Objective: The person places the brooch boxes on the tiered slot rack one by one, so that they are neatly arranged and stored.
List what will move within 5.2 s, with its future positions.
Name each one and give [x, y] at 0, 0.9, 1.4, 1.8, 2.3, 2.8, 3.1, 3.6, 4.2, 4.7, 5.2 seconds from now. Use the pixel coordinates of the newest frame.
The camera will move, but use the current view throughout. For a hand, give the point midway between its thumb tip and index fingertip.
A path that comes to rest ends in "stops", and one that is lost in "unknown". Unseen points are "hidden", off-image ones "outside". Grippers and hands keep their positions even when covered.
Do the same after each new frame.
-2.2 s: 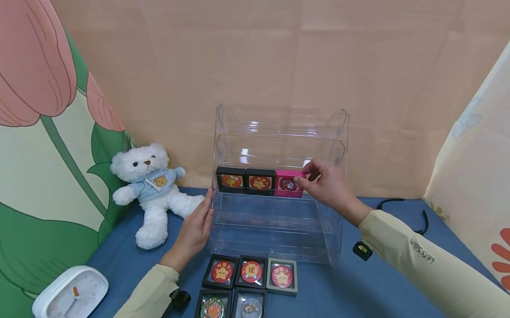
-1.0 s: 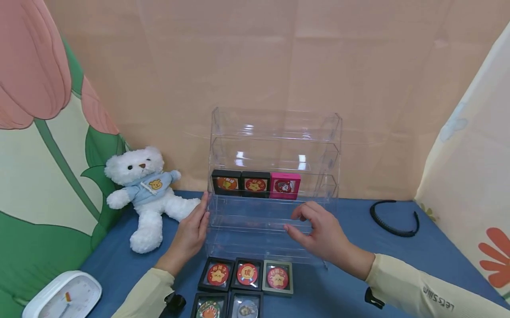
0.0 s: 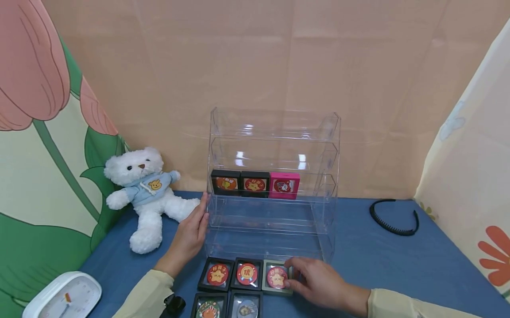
pale green brooch box with red star badge: [277, 277] [276, 277] [282, 284] [284, 287] [284, 287] [286, 289] [286, 291] [291, 290] [303, 266] [311, 259] [320, 237]
right hand: [279, 277] [279, 280] [285, 283] [287, 282] [287, 284] [289, 285] [291, 279] [297, 278] [312, 258] [320, 251] [332, 232]

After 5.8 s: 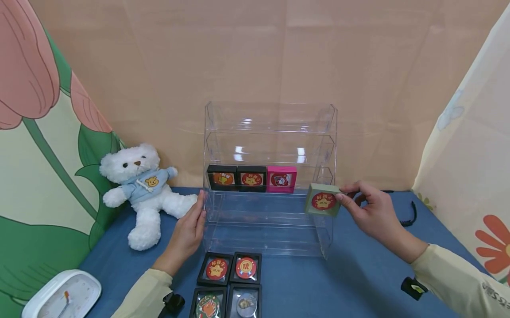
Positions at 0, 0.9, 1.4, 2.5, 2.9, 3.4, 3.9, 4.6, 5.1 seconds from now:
pale green brooch box with red star badge: [323, 200] [320, 169] [319, 162] [312, 171] [310, 177] stops
right hand: [336, 195] [334, 163] [332, 157] [321, 165] [318, 171] [317, 174] [316, 176] [309, 185] [263, 260]

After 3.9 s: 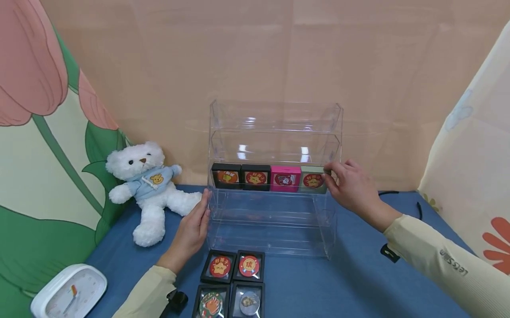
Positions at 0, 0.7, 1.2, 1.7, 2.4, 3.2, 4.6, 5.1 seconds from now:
right hand: [321, 176] [313, 185] [267, 259] [255, 262] [257, 262] [259, 264] [258, 263] [254, 263]

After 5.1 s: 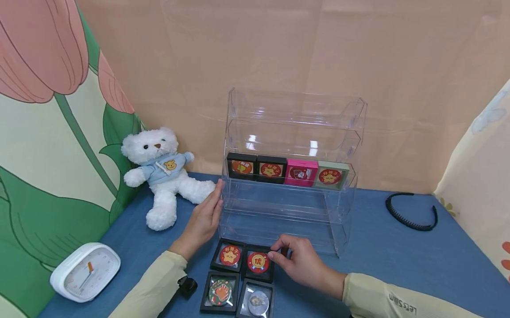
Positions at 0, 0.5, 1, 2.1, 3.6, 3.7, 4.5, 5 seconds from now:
black brooch box with red and yellow character badge: [258, 262] [262, 256] [262, 238] [259, 194] [245, 193] [245, 194] [239, 198] [239, 198]
right hand: [265, 255] [268, 250] [269, 232] [267, 192] [251, 192] [250, 193] [244, 196] [244, 197]

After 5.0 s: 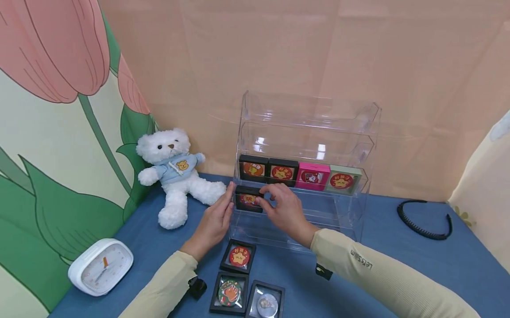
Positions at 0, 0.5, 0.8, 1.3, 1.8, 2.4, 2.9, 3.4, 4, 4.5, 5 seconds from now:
black brooch box with blue-grey figure badge: [266, 303] [266, 303] [266, 303] [266, 303] [266, 303] [266, 303] [267, 304] [269, 305] [275, 305] [283, 294] [289, 279]
right hand: [255, 198] [256, 199] [258, 199] [256, 215] [258, 277] [274, 302] [275, 305] [276, 298] [283, 292] [292, 282] [296, 269]

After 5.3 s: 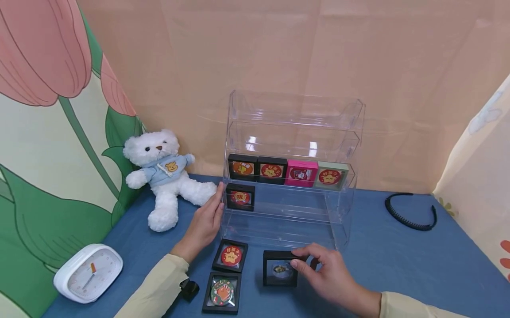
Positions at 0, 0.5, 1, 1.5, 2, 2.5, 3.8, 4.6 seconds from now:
black brooch box with blue-grey figure badge: [280, 269] [284, 245] [282, 225] [279, 203] [275, 194] [273, 196] [269, 200] [269, 201]
right hand: [287, 258] [293, 237] [291, 218] [287, 198] [283, 189] [278, 189] [274, 195] [274, 196]

